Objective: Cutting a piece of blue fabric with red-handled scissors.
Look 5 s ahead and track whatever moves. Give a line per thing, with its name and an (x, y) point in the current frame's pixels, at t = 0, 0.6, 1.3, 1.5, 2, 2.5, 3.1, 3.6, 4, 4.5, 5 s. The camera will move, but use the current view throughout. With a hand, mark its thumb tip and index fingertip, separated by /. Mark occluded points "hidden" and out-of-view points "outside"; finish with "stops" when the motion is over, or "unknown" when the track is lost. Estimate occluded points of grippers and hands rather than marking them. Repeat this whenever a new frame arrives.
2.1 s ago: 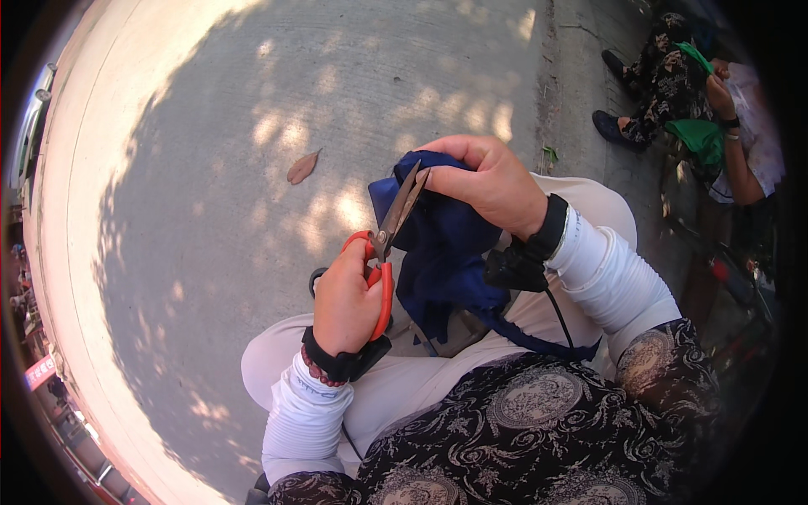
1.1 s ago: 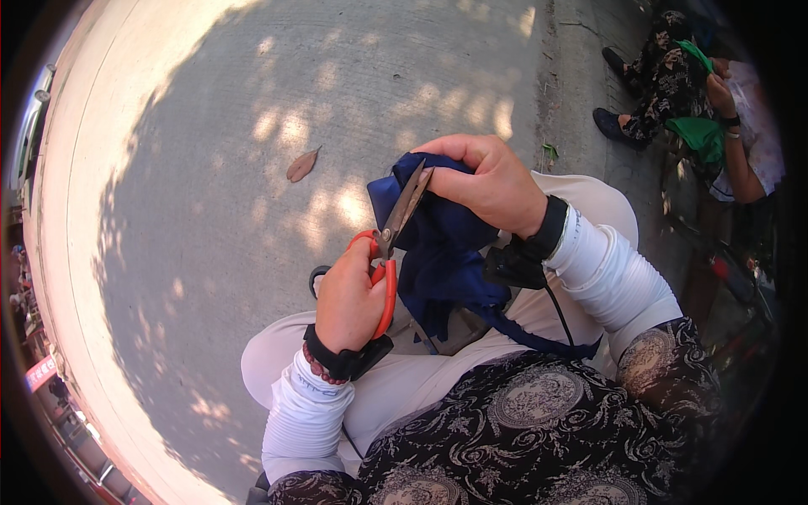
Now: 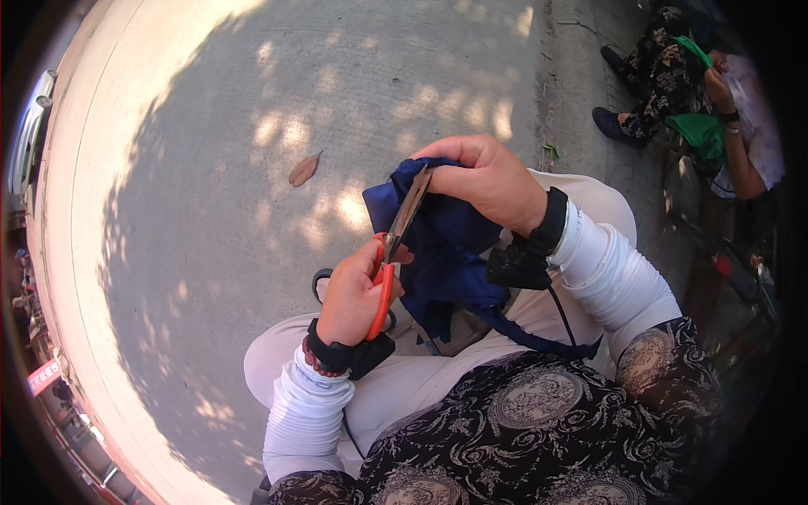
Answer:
red-handled scissors: (391, 241) (387, 242) (388, 239) (389, 237) (382, 231) (341, 218) (316, 211) (378, 238) (379, 236) stops
navy blue fabric: (446, 247) (445, 249) (442, 257) (441, 255) (445, 260) (435, 278) (430, 268) (444, 245) stops
left hand: (394, 283)/(406, 253) (387, 287)/(395, 257) (395, 271)/(398, 252) (389, 279)/(402, 251) (396, 264)/(402, 243) (377, 230)/(382, 222) (356, 228)/(362, 223) (374, 276)/(377, 244) (376, 275)/(376, 245) (375, 271)/(376, 242) (377, 274)/(385, 241)
right hand: (424, 179)/(405, 175) (422, 180)/(403, 176) (413, 193)/(398, 192) (412, 193)/(399, 195) (416, 203)/(400, 201) (402, 242)/(385, 234) (401, 213)/(392, 210) (419, 175)/(406, 169) (425, 169)/(410, 160) (422, 166)/(409, 160) (418, 170)/(405, 164)

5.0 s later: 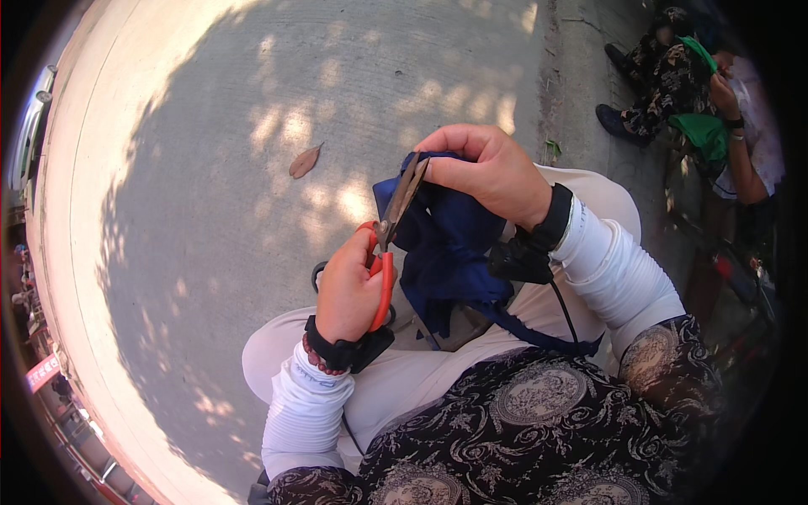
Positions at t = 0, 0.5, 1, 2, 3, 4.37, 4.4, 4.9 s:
red-handled scissors: (385, 230) (379, 233) (353, 219) (382, 236) (383, 232) (354, 228) (360, 231) (381, 232)
navy blue fabric: (447, 242) (452, 253) (443, 278) (448, 247) (449, 241) (449, 250) (449, 249) (456, 236)
left hand: (380, 273)/(388, 239) (387, 269)/(403, 250) (386, 233)/(392, 226) (380, 271)/(379, 243) (382, 265)/(378, 239) (365, 258)/(376, 232) (367, 263)/(377, 235) (379, 276)/(384, 243)
right hand: (425, 169)/(411, 162) (424, 190)/(413, 183) (412, 241)/(397, 236) (431, 175)/(414, 170) (432, 167)/(416, 157) (427, 181)/(412, 175) (429, 177)/(412, 171) (440, 158)/(420, 144)

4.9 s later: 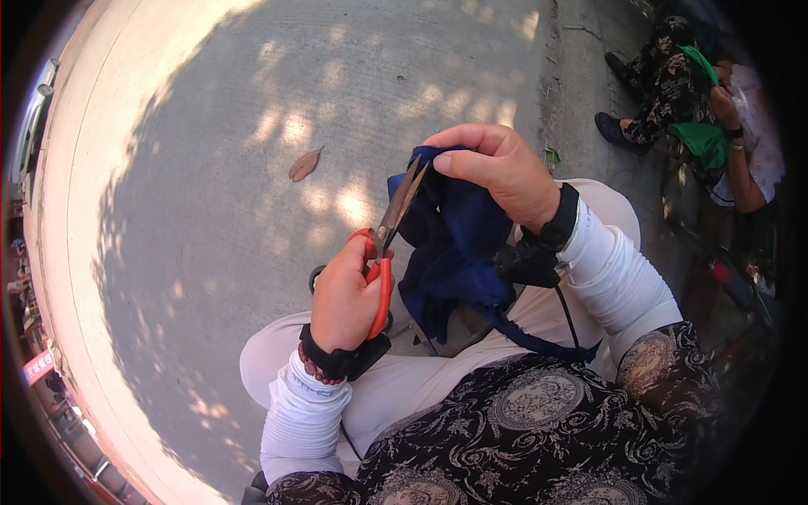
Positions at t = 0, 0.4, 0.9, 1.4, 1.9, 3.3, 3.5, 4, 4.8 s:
red-handled scissors: (381, 236) (381, 235) (390, 234) (398, 241) (334, 222) (384, 239) (384, 233) (385, 233) (394, 232)
navy blue fabric: (457, 241) (449, 239) (451, 240) (455, 252) (447, 266) (450, 246) (450, 237) stops
left hand: (378, 279)/(384, 247) (375, 275)/(383, 246) (391, 275)/(403, 251) (403, 281)/(417, 261) (368, 245)/(374, 222) (380, 280)/(386, 250) (379, 272)/(384, 244) (379, 271)/(384, 245) (401, 269)/(408, 252)
right hand: (443, 163)/(423, 148) (439, 162)/(422, 150) (432, 166)/(414, 158) (434, 188)/(420, 175) (430, 205)/(409, 201) (433, 169)/(418, 163) (436, 157)/(422, 149) (436, 160)/(422, 152) (431, 164)/(418, 156)

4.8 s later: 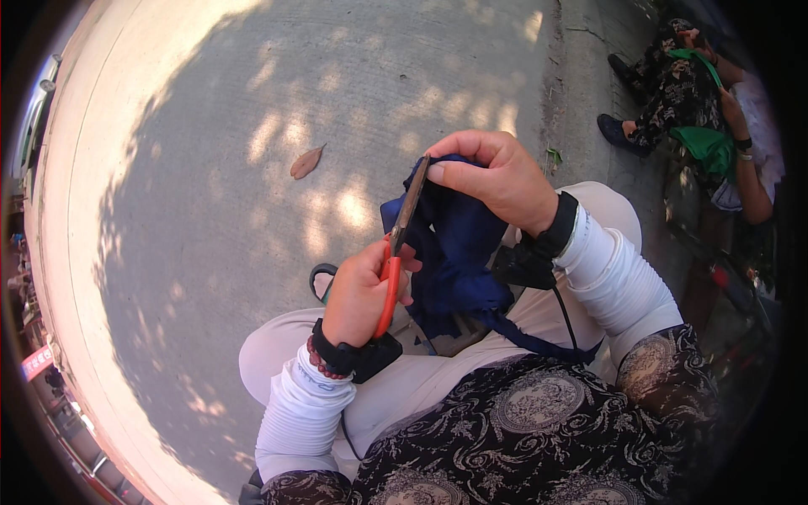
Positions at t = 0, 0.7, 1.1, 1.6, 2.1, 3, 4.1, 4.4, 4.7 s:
red-handled scissors: (398, 236) (364, 224) (383, 236) (391, 239) (393, 238) (395, 236) (394, 239) (327, 218) (345, 214)
navy blue fabric: (454, 245) (451, 253) (446, 240) (454, 240) (450, 245) (447, 241) (454, 263) (447, 275) (445, 285)
left hand: (404, 273)/(411, 256) (381, 265)/(387, 232) (390, 270)/(390, 249) (387, 285)/(394, 252) (391, 287)/(398, 252) (397, 285)/(415, 267) (401, 277)/(415, 258) (361, 235)/(371, 222) (386, 240)/(390, 238)
right hand: (437, 171)/(423, 162) (429, 187)/(410, 179) (442, 162)/(422, 151) (448, 160)/(427, 149) (446, 167)/(428, 156) (434, 174)/(419, 164) (432, 203)/(414, 193) (426, 222)/(408, 217) (418, 240)/(403, 240)

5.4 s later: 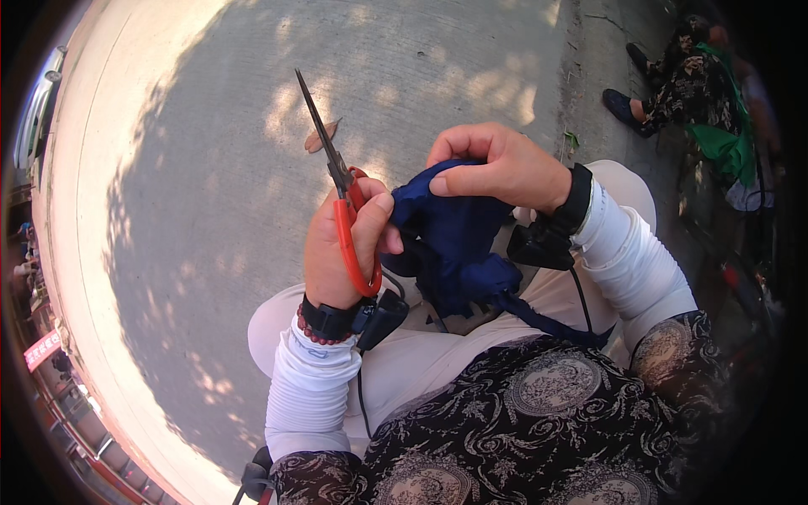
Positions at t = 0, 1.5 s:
red-handled scissors: (338, 173) (409, 210)
navy blue fabric: (456, 240) (482, 219)
left hand: (384, 194)/(388, 199) (401, 246)/(404, 220)
right hand: (438, 185)/(429, 183) (468, 135)/(452, 126)

